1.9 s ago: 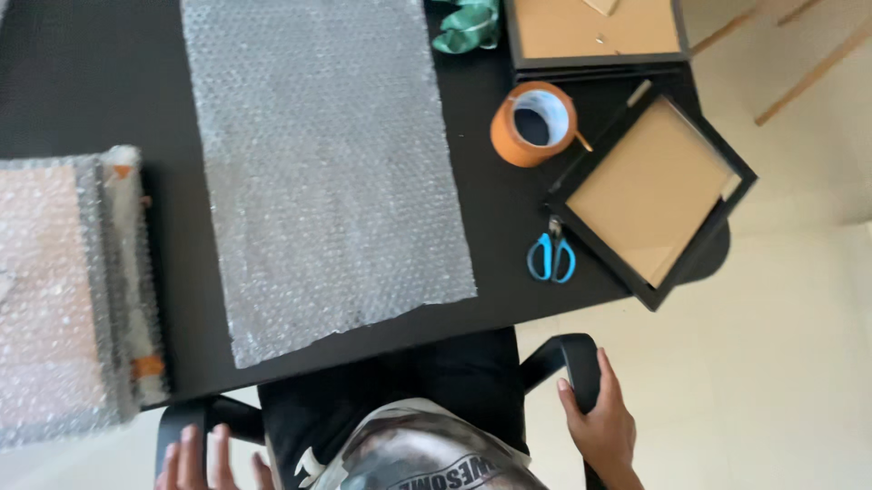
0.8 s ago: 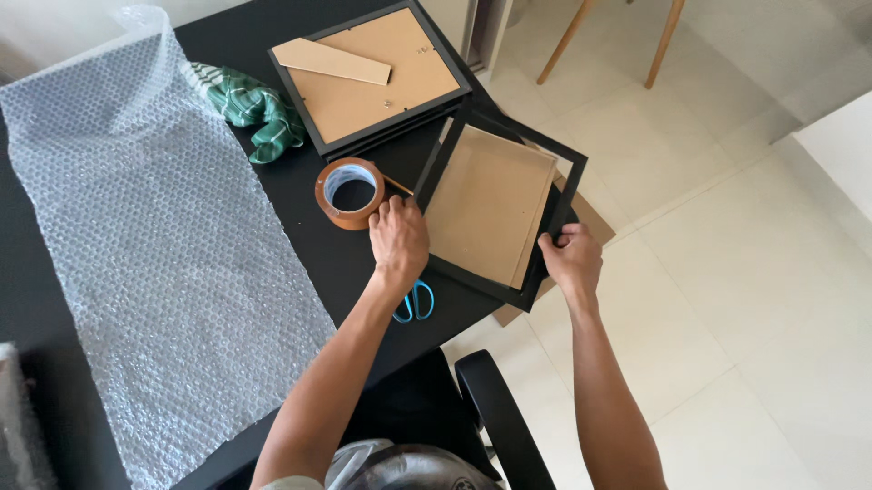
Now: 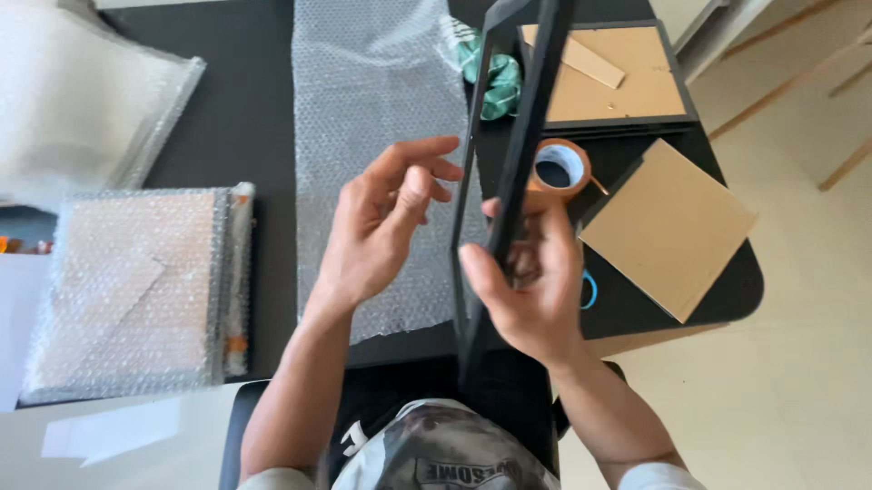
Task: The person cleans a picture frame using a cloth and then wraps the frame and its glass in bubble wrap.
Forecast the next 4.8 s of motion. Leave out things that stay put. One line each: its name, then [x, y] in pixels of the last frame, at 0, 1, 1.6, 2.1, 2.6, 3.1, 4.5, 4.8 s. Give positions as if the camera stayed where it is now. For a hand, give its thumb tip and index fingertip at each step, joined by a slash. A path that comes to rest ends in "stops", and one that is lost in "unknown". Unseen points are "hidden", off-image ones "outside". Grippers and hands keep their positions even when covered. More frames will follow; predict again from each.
dark picture frame: [507, 170] [390, 211] [389, 216] [391, 199] stops
left hand: [422, 176]/[456, 145] [311, 196]/[307, 188] [339, 221]/[316, 200] [326, 220]/[314, 190] [329, 216]/[315, 204] [326, 212]/[315, 203] [433, 200]/[429, 181] [612, 230]/[606, 211]
right hand: [468, 249]/[496, 216] [460, 224]/[475, 203] [449, 225]/[460, 205] [459, 217]/[466, 194] [452, 207]/[461, 193] [449, 207]/[462, 199] [544, 230]/[553, 213] [696, 279]/[709, 271]

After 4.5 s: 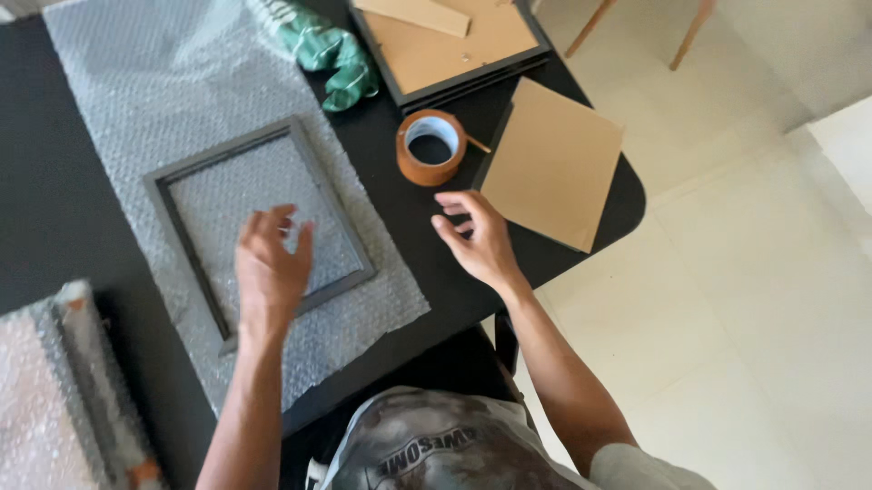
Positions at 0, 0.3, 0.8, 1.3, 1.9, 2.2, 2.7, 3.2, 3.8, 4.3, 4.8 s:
clear glass pane: [549, 163] [549, 163] [554, 161] [565, 149] [497, 193] [315, 237] [265, 236] [264, 234] [261, 234] stops
left hand: [307, 228]/[293, 210] [501, 192]/[490, 174] [512, 131]/[490, 127] [542, 108]/[535, 117] [417, 164]/[418, 169] [220, 237]/[226, 244] [188, 243]/[185, 250] [198, 244]/[191, 253] [200, 251]/[185, 258] [217, 261]/[185, 253] [212, 265]/[183, 253]
right hand: [433, 221]/[437, 199] [588, 214]/[597, 202] [585, 228]/[592, 215] [609, 221]/[627, 210] [566, 241]/[572, 217] [394, 257]/[393, 231] [324, 224]/[331, 205] [326, 228]/[337, 210] [325, 239]/[334, 213] [328, 246]/[332, 214] [331, 244]/[330, 208]

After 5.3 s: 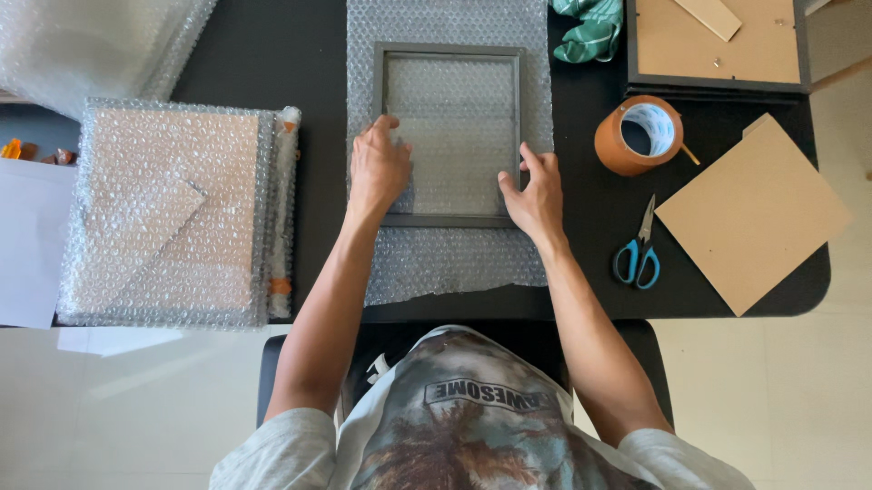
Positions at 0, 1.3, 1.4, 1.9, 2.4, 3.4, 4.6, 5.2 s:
brown backing board with stand: [752, 215] [758, 216] [756, 218] [859, 238] [867, 159] [451, 108] [443, 130] [443, 129]
left hand: [405, 149]/[397, 125] [704, 232]/[712, 197] [697, 229]/[712, 198] [742, 256]/[762, 225] [801, 194]/[811, 126] [376, 95]/[378, 85] [384, 142]/[367, 117] [366, 182]/[360, 169]
right hand: [503, 179]/[521, 147] [775, 275]/[804, 280] [775, 275]/[800, 282] outside outside [518, 139]/[529, 120] [501, 160]/[514, 135] [510, 173]/[522, 156]

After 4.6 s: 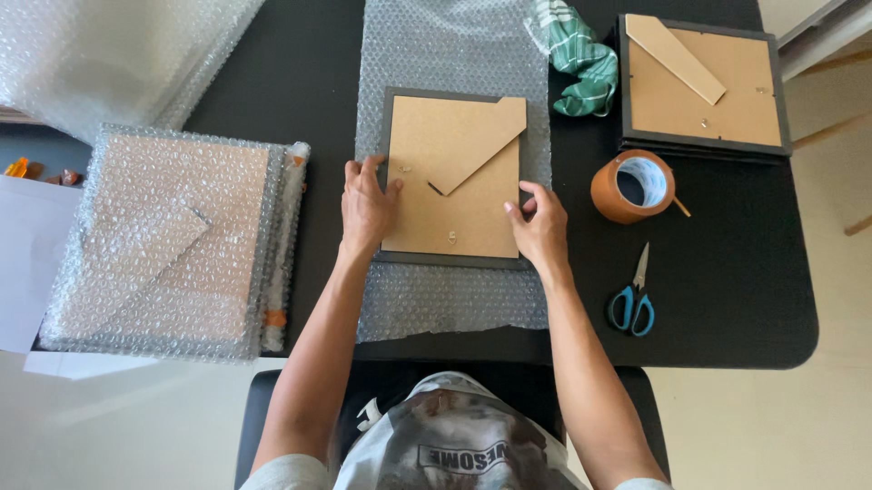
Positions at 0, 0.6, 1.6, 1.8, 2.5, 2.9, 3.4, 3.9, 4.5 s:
dark picture frame: [454, 178] [453, 177] [452, 178] [448, 222] stops
brown backing board with stand: [454, 176] [454, 175] [453, 176] [448, 221] stops
long bubble wrap sheet: [454, 143] [454, 143] [454, 143] [454, 143] [451, 189] [447, 213] [448, 200] stops
left hand: [397, 185]/[381, 161] [377, 222]/[371, 209] [377, 229]/[369, 210] [389, 251]/[382, 222] [429, 329]/[425, 332] [433, 366]/[419, 375] [427, 293]/[425, 292] [427, 267]/[424, 257] [414, 258]/[418, 258]
right hand: [508, 207]/[522, 184] [517, 220]/[529, 204] [519, 220]/[531, 203] [522, 229]/[543, 200] [482, 335]/[477, 324] [487, 369]/[483, 373] [487, 298]/[488, 295] [480, 278]/[487, 277] [477, 279]/[485, 273]

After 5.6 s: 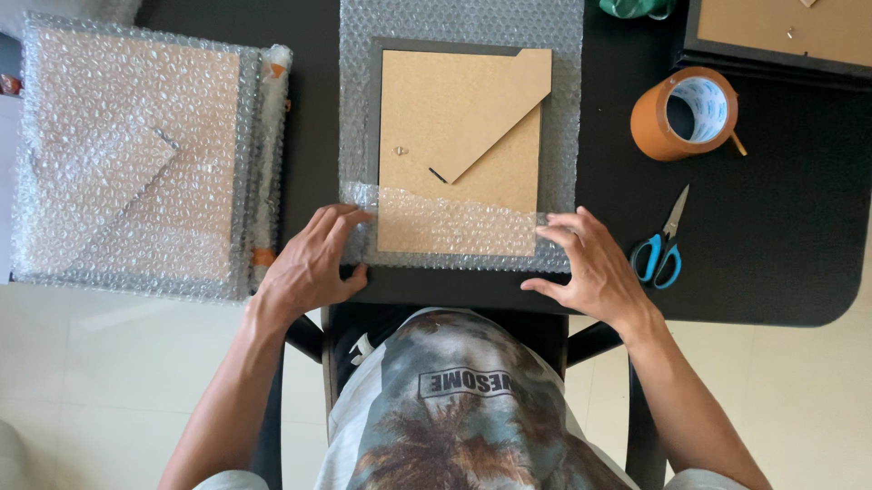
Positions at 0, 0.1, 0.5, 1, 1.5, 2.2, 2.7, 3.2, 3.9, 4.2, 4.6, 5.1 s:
dark picture frame: [458, 152] [459, 151] [459, 152] [462, 155] [463, 156] [468, 154] [472, 181] [477, 192] [466, 211] [467, 243] [476, 94] [461, 75]
brown backing board with stand: [458, 152] [459, 151] [459, 152] [463, 155] [463, 156] [468, 154] [472, 181] [477, 192] [466, 211] [467, 239] [476, 103] [461, 79]
long bubble wrap sheet: [458, 120] [459, 120] [459, 123] [462, 122] [462, 126] [465, 119] [463, 124] [462, 107] [455, 128] [450, 141] [463, 40] [457, 32]
left hand: [362, 268]/[371, 214] [363, 268]/[364, 222] [373, 274]/[363, 238] [385, 276]/[365, 229] [367, 273]/[362, 217] [357, 239]/[373, 213] [352, 256]/[364, 241] [359, 260]/[361, 254] [350, 286]/[356, 282] [350, 328]/[348, 306] [324, 41]/[299, 56] outside
right hand: [525, 286]/[538, 225] [529, 281]/[543, 231] [540, 273]/[538, 239] [538, 275]/[553, 222] [536, 274]/[558, 222] [562, 245]/[556, 227] [589, 258]/[574, 249] [603, 260]/[592, 248] [579, 282]/[576, 273] [604, 317]/[597, 288] [669, 37]/[681, 34] outside

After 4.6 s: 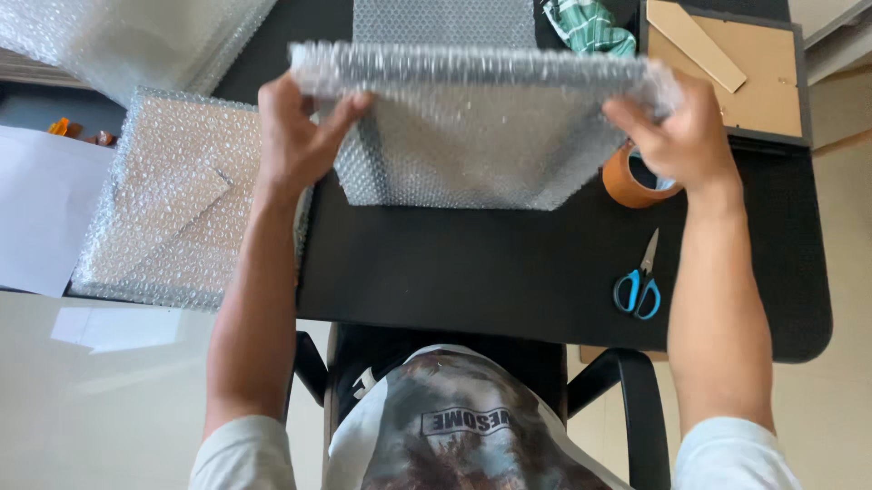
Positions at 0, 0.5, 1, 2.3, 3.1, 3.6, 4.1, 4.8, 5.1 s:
dark picture frame: [470, 129] [461, 133] [458, 187] stops
brown backing board with stand: [470, 136] [461, 136] [458, 188] [457, 196] stops
long bubble wrap sheet: [463, 109] [460, 112] [458, 142] [456, 135] [451, 122] [455, 127] [457, 139] [457, 144] [457, 177]
left hand: [367, 98]/[346, 111] [387, 44]/[353, 67] [402, 112]/[371, 117] [472, 104]/[463, 107] [473, 101]/[465, 103] [480, 98]/[475, 98] [475, 95]/[473, 94] [471, 120]/[462, 109] [478, 163]/[466, 127]
right hand: [608, 103]/[619, 102] [549, 54]/[559, 71] [517, 118]/[539, 127] [455, 51]/[453, 31] [443, 47]/[444, 21] [444, 50]/[444, 20] [443, 53]/[445, 23] [484, 65]/[491, 48] [492, 172]/[484, 129]

